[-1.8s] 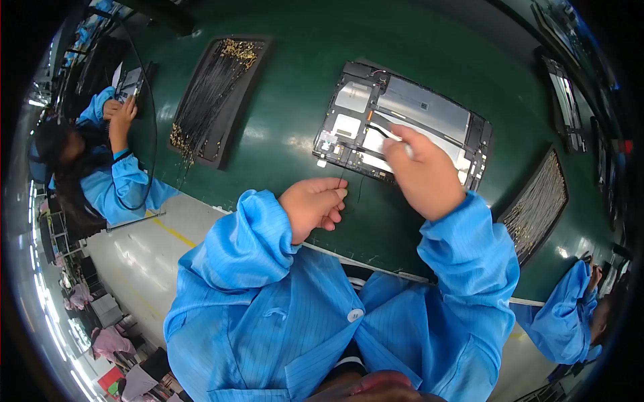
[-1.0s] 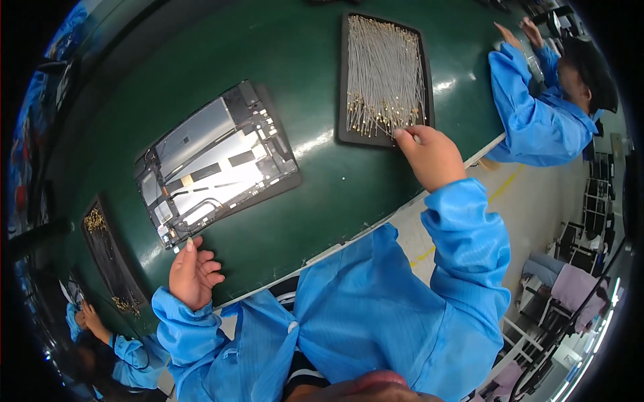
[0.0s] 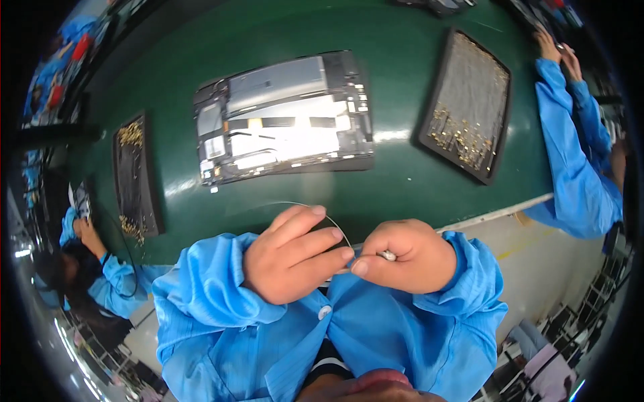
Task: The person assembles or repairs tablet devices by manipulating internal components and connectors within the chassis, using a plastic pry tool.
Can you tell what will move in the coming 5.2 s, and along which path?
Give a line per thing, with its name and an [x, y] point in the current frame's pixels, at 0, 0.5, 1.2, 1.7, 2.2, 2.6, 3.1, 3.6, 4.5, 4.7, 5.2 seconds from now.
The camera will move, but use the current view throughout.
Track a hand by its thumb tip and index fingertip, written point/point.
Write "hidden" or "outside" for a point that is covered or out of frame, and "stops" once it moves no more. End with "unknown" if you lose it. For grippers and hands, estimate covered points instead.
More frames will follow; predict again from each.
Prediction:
open tablet chassis on foam pad: [282, 118] [282, 118] [282, 118] [282, 118] [283, 121] [230, 59] [114, 66] stops
open tablet chassis on foam pad: [443, 6] [443, 6] [443, 6] [443, 6] [443, 6] [443, 6] outside outside [274, 120] [284, 107] [268, 161]
white wrapped pry tool: [387, 255] [374, 192] [330, 152] [367, 173] [396, 190] [315, 131] [376, 26] [291, 74] [376, 208] [361, 217] hidden
thin grey antenna cable: [324, 214] [315, 170] [311, 164] hidden hidden hidden hidden hidden hidden hidden hidden
left hand: [334, 264]/[346, 250] [299, 182]/[306, 167] [297, 174]/[300, 160] [293, 174]/[299, 161] [203, 149]/[195, 144] [196, 85]/[216, 73] [211, 54]/[225, 57] [224, 63]/[216, 60] [217, 162]/[223, 143] [220, 156]/[235, 137] [207, 170]/[210, 151]
right hand: [358, 270]/[369, 262] [377, 134]/[366, 130] [349, 133]/[348, 118] [284, 159]/[296, 149] [365, 134]/[364, 144] [275, 56]/[284, 87] outside/[377, 6] [290, 21]/[281, 48] [342, 168]/[341, 185] [341, 166]/[335, 190] [320, 243]/[342, 246]

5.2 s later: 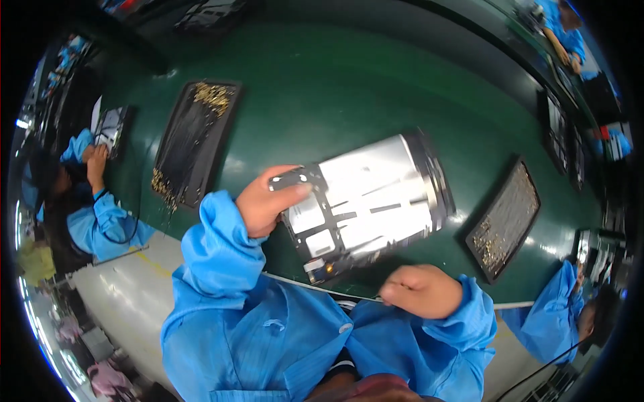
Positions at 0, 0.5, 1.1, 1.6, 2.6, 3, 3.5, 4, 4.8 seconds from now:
open tablet chassis on foam pad: [362, 206] [376, 176] stops
white wrapped pry tool: hidden hidden [368, 273] [364, 272] [380, 265] [389, 238] [362, 215] [363, 209] [363, 201]
thin black antenna cable: hidden hidden hidden [197, 117] [352, 228] [260, 208] [256, 206] [254, 206] hidden
left hand: [305, 184]/[305, 165] [203, 135]/[197, 135] [218, 122]/[210, 124] [207, 120]/[199, 119] [339, 233]/[351, 218] [324, 216]/[332, 208] [319, 217]/[328, 207] [318, 219]/[327, 208] [297, 216]/[301, 214]
right hand: [381, 289]/[386, 294] [324, 278]/[326, 287] [348, 233]/[342, 240] [344, 232]/[336, 237] [367, 221]/[360, 208] [400, 199]/[402, 185] [386, 198]/[382, 183] [347, 203]/[349, 196] [387, 174]/[383, 164]

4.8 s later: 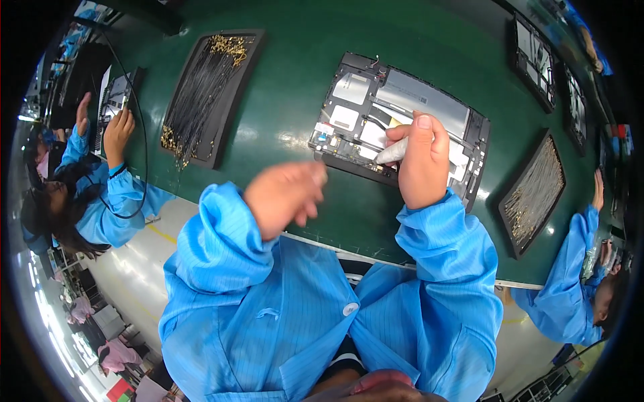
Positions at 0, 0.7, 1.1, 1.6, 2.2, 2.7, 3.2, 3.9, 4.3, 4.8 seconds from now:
white wrapped pry tool: [392, 153] hidden hidden hidden hidden [432, 252] [422, 260] [451, 225] [451, 189] [445, 185]
thin grey antenna cable: hidden hidden hidden [533, 227] [388, 234] [387, 233] [380, 204] [413, 182] stops
left hand: [318, 169]/[322, 168] [318, 165]/[321, 177] [298, 145]/[320, 165] [308, 149]/[319, 165] [383, 264]/[408, 253] [371, 235]/[387, 224] [389, 217]/[404, 210] [394, 184]/[407, 178] stops
right hand: [420, 122]/[412, 115] [343, 129]/[348, 131] [531, 210]/[530, 209] [527, 243]/[522, 243] [410, 276]/[405, 274] [413, 253]/[405, 251] [421, 217]/[400, 230] [472, 185]/[453, 177] [476, 178]/[474, 163] [467, 175]/[456, 166]

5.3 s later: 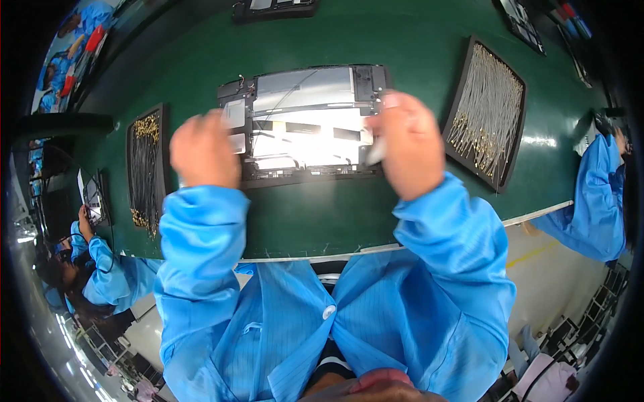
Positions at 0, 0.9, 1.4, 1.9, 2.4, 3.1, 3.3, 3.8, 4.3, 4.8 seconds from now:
open tablet chassis on foam pad: [304, 123] [231, 84] [112, 91] stops
open tablet chassis on foam pad: [275, 7] [275, 7] [275, 7] [227, 12] [195, 57] [317, 138] stops
white wrapped pry tool: [376, 151] [266, 175] [342, 185] [333, 184] [325, 182] [318, 198] [316, 203] [310, 217] [321, 213] [333, 209]
thin black antenna cable: hidden hidden hidden hidden hidden hidden hidden [196, 162] [235, 187] [217, 215]
left hand: [236, 138]/[232, 125] [182, 124]/[208, 121] [152, 68]/[166, 84] [211, 22]/[222, 28] [153, 84]/[165, 76] [160, 149]/[159, 152] [156, 157]/[157, 162] [186, 178]/[174, 173] [223, 193]/[216, 183] [278, 202]/[276, 193]
right hand: [384, 108]/[383, 101] [240, 120]/[245, 140] [328, 146]/[328, 143] [327, 174]/[324, 158] [309, 192]/[306, 173] [296, 235]/[294, 220] [298, 233]/[297, 218] [277, 181]/[284, 162] [266, 185]/[269, 182] [326, 155]/[314, 154]

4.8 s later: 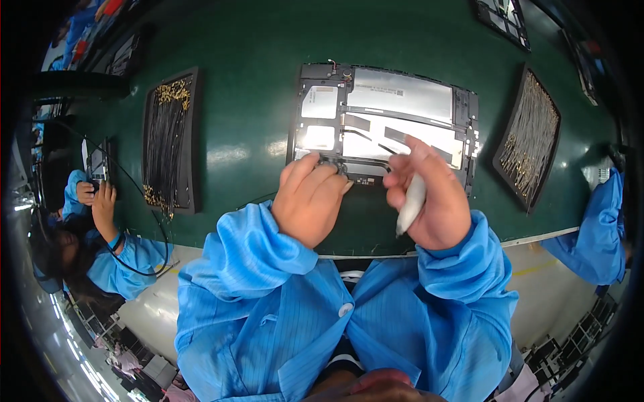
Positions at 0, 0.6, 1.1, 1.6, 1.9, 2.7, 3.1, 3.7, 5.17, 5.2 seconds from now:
white wrapped pry tool: [411, 204] [378, 180] [375, 173] [372, 167] [372, 167] hidden hidden hidden [449, 185] [449, 184]
thin black antenna cable: [266, 196] [265, 196] [270, 182] [274, 170] [282, 161] hidden hidden hidden hidden hidden
thin grey antenna cable: hidden hidden hidden hidden hidden hidden hidden [522, 192] [413, 185] [412, 185]
left hand: [338, 189]/[342, 179] [336, 186]/[343, 175] [332, 189]/[336, 177] [284, 163]/[292, 172] [281, 176]/[276, 164] [309, 196]/[312, 187] [295, 185]/[302, 184] [360, 243]/[363, 221] [394, 188]/[404, 177] [394, 188]/[404, 177]
right hand: [417, 149]/[393, 145] [395, 169]/[399, 146] [334, 193]/[338, 172] [386, 138]/[377, 127] [387, 138]/[380, 126] [318, 145]/[320, 139] [489, 154]/[476, 150] [520, 212]/[511, 212] [472, 178]/[475, 155] [471, 178]/[474, 155]

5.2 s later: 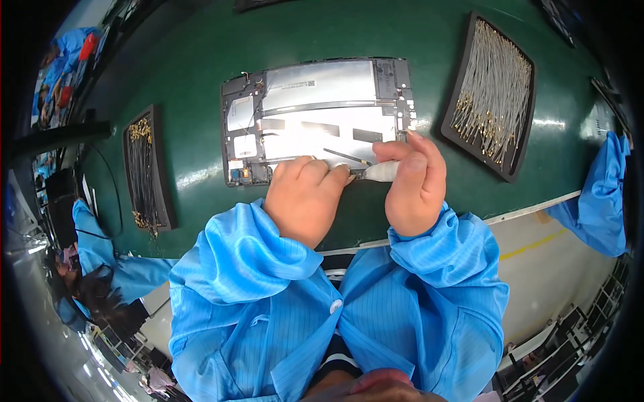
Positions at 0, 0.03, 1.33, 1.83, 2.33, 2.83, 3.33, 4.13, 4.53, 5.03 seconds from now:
open tablet chassis on foam pad: [317, 121] [317, 121] [313, 139] [291, 121] [197, 75] [124, 64] stops
open tablet chassis on foam pad: [262, 4] [262, 4] [262, 4] [262, 4] [262, 4] [227, 14] [204, 9] [257, 145] stops
white wrapped pry tool: [381, 172] [380, 172] [433, 210] [393, 197] [285, 185] [334, 198] [327, 206] [326, 209] [325, 210] [314, 201]
left hand: [335, 184]/[342, 171] [335, 184]/[342, 171] [207, 150]/[223, 157] [184, 137]/[202, 130] [141, 121]/[157, 109] [177, 25]/[195, 39] [182, 34]/[194, 29] [211, 162]/[214, 153] [156, 153]/[154, 159] [143, 155]/[142, 158]
right hand: [408, 159]/[410, 132] [406, 160]/[408, 133] [408, 153]/[405, 159] [381, 127]/[366, 143] [243, 136]/[258, 143] [316, 162]/[310, 164] [303, 169]/[301, 165] [285, 245]/[284, 229] [300, 220]/[301, 207] [290, 203]/[294, 193]

